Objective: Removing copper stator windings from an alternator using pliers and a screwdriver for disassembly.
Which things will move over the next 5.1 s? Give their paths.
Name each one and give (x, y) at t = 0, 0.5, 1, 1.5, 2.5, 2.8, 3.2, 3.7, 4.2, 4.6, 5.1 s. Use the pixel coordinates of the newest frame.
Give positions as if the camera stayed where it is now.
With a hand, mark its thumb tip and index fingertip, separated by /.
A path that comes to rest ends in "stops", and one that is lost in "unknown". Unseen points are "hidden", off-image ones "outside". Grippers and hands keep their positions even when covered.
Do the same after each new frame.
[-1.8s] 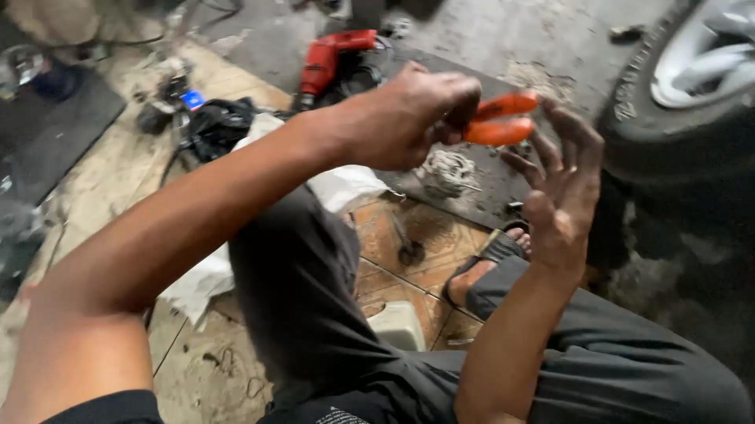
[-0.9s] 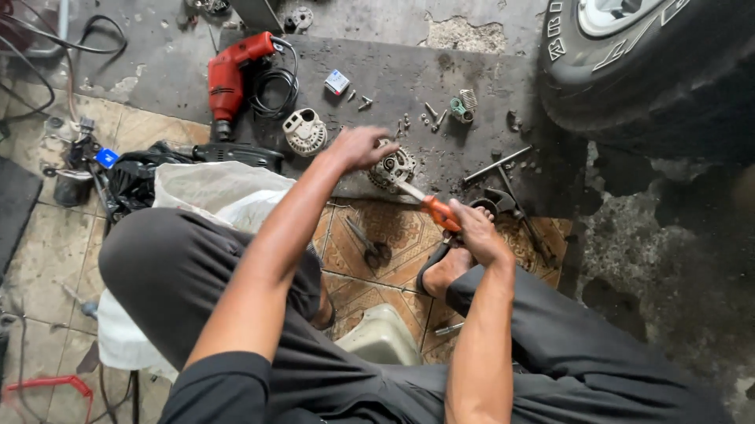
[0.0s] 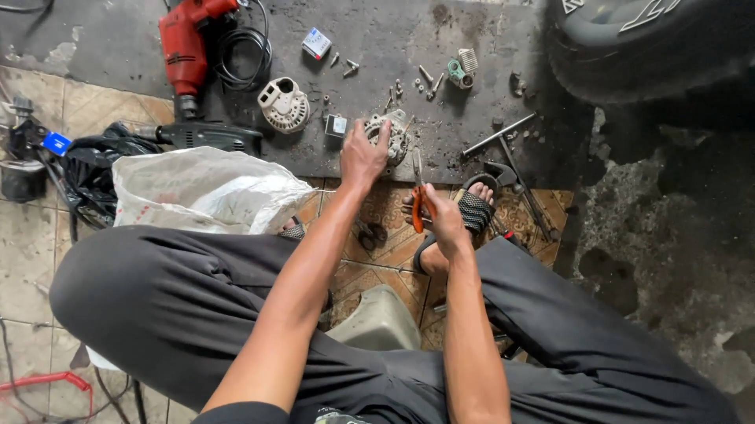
orange-handled needle-nose pliers: (419, 194) (412, 196) (413, 196) (411, 198) (415, 197) (414, 203) (416, 197) (421, 196) (420, 211) (403, 201) (391, 194)
left hand: (390, 122)/(370, 124) (386, 133)/(374, 128) stops
right hand: (425, 180)/(416, 198) (426, 177)/(424, 208) (429, 182)/(426, 212) (427, 184)/(423, 219) (415, 200)/(407, 210) (421, 200)/(410, 206) (407, 197)/(411, 212) (410, 200)/(416, 210) (436, 204)/(415, 210) (419, 196)/(417, 227) (408, 192)/(401, 220)

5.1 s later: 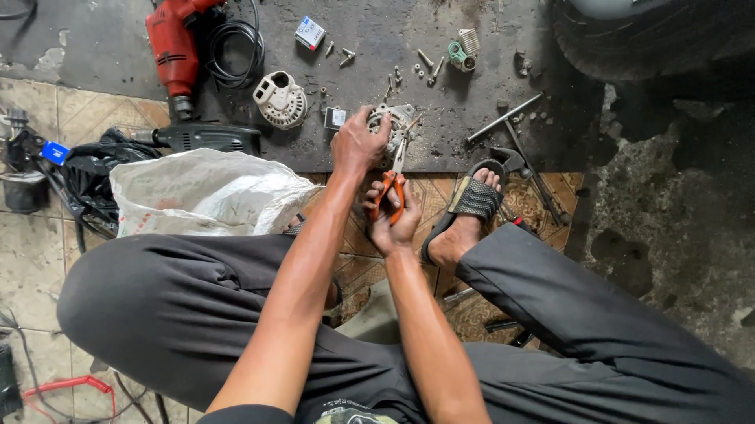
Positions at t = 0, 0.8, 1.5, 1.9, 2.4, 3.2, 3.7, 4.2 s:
orange-handled needle-nose pliers: (393, 181) (397, 185) (399, 190) (401, 186) (402, 186) stops
right hand: (410, 179)/(403, 209) (416, 183)/(403, 213) (415, 188)/(410, 217) (419, 185)/(413, 216) (416, 187)/(410, 214) (392, 196)/(397, 205) (397, 190)/(398, 201) (397, 193)/(397, 204)

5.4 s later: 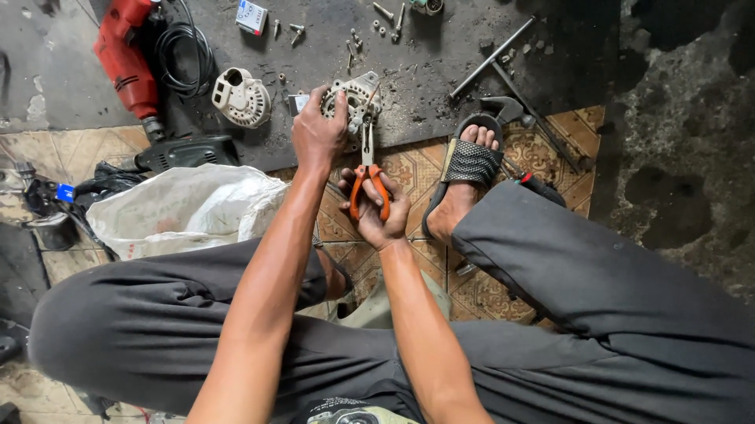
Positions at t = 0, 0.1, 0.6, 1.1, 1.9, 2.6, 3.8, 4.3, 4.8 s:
orange-handled needle-nose pliers: (367, 172) (367, 170) (356, 167) (317, 155) (269, 169) (385, 157) (408, 118) (403, 111) (391, 109)
alternator body with stator: (350, 107) (351, 106) (349, 103) (342, 97) (320, 100) (337, 105) (355, 109) stops
left hand: (342, 94)/(334, 89) (341, 93)/(334, 89) (339, 91)/(332, 89) (339, 88)/(328, 85) (323, 101)/(304, 97) (331, 95)/(323, 97) (355, 96)/(343, 83) (359, 99)/(346, 84) (361, 100)/(348, 85)
right hand: (385, 176)/(388, 205) (384, 174)/(388, 202) (372, 168)/(370, 201) (312, 168)/(326, 183) (261, 183)/(265, 180) (366, 163)/(380, 184) (401, 108)/(427, 114) (394, 98)/(418, 111) (380, 99)/(405, 114)

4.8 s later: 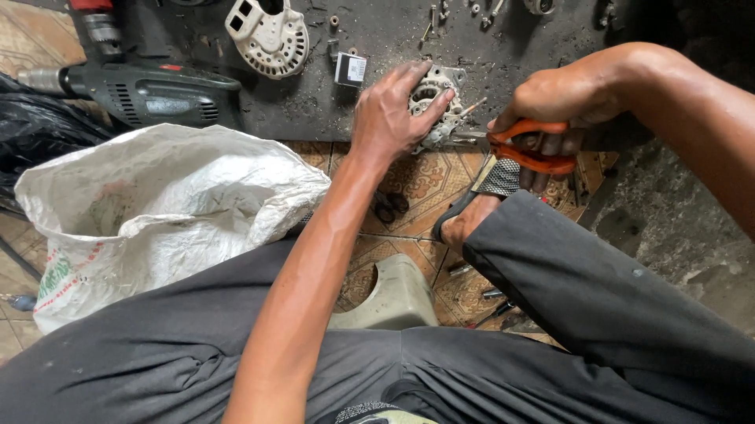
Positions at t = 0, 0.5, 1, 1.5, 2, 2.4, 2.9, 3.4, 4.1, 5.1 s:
orange-handled needle-nose pliers: (507, 141) (506, 139) (502, 141) (497, 142) (491, 145) (489, 148) (495, 142) (496, 139) (538, 150) (557, 186)
alternator body with stator: (431, 102) (436, 103) (435, 104) (431, 102) (431, 103) (430, 104) (429, 105) (430, 104) (453, 97) (453, 97)
left hand: (448, 93)/(429, 59) (451, 95)/(430, 59) (452, 94)/(430, 59) (451, 91)/(429, 57) (451, 92)/(429, 58) (450, 91)/(429, 58) (449, 95)/(426, 61) (451, 95)/(427, 60) (461, 93)/(445, 64) (534, 166)/(514, 185)
right hand: (497, 121)/(525, 157) (498, 122)/(512, 157) (505, 116)/(507, 159) (490, 122)/(522, 144) (492, 120)/(497, 162) (502, 124)/(488, 158) (489, 124)/(508, 157) (487, 121)/(517, 155) (542, 169)/(546, 149) (615, 191)/(602, 189)

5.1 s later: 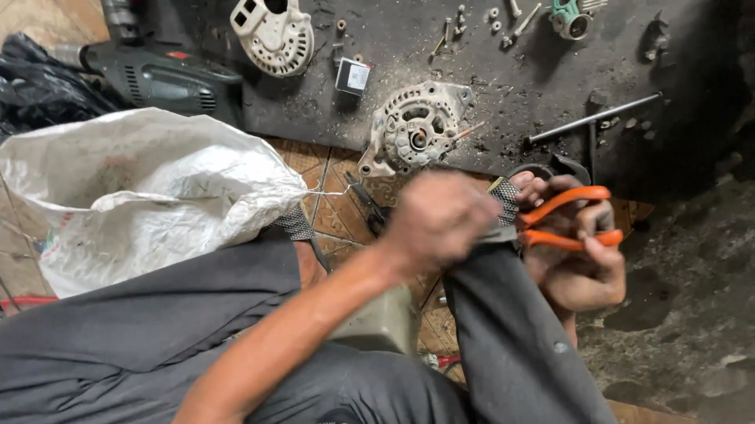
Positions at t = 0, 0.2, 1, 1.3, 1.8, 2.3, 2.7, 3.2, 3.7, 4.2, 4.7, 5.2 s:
orange-handled needle-nose pliers: (533, 227) (522, 203) (465, 173) (463, 178) (458, 181) (458, 184) (450, 179) (446, 179) (444, 174) (456, 177) (441, 178) (431, 185)
left hand: (496, 205)/(479, 220) (418, 89)/(408, 62) (416, 93)/(416, 81) stops
right hand: (594, 244)/(581, 239) (568, 244)/(549, 247) (478, 220)/(479, 217) (474, 217)/(471, 217) (466, 222)/(466, 222) (468, 220)/(469, 221) (486, 208)/(512, 147) (484, 179)/(468, 174) (460, 180)/(468, 153) (479, 196)/(488, 156) (464, 207)/(477, 184) (454, 214)/(460, 200)

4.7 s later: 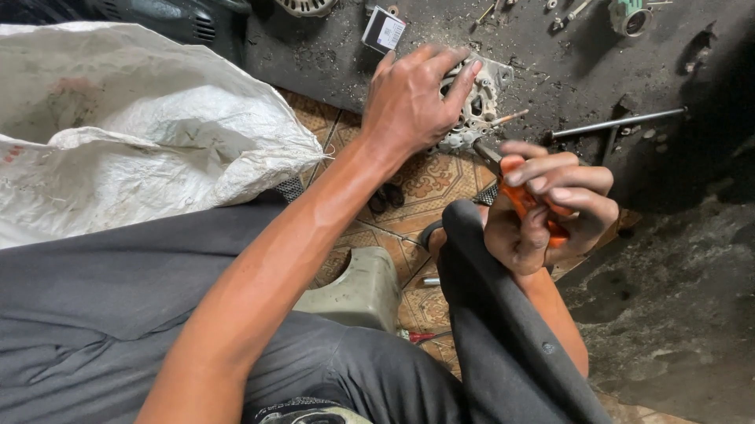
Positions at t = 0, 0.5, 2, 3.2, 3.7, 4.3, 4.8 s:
orange-handled needle-nose pliers: (519, 183) (502, 187) (619, 205) (521, 211) (524, 216) (503, 200) (493, 198)
left hand: (473, 71)/(463, 55) (472, 68)/(462, 52) (477, 71)/(462, 50) (459, 68)/(444, 43) (464, 69)/(451, 46) (460, 68)/(445, 41) (462, 68)/(444, 43)
right hand: (545, 222)/(561, 197) (535, 228)/(527, 208) (714, 250)/outside (546, 224)/(557, 224) (520, 215)/(533, 216) (498, 212)/(503, 212) (508, 206)/(490, 210)

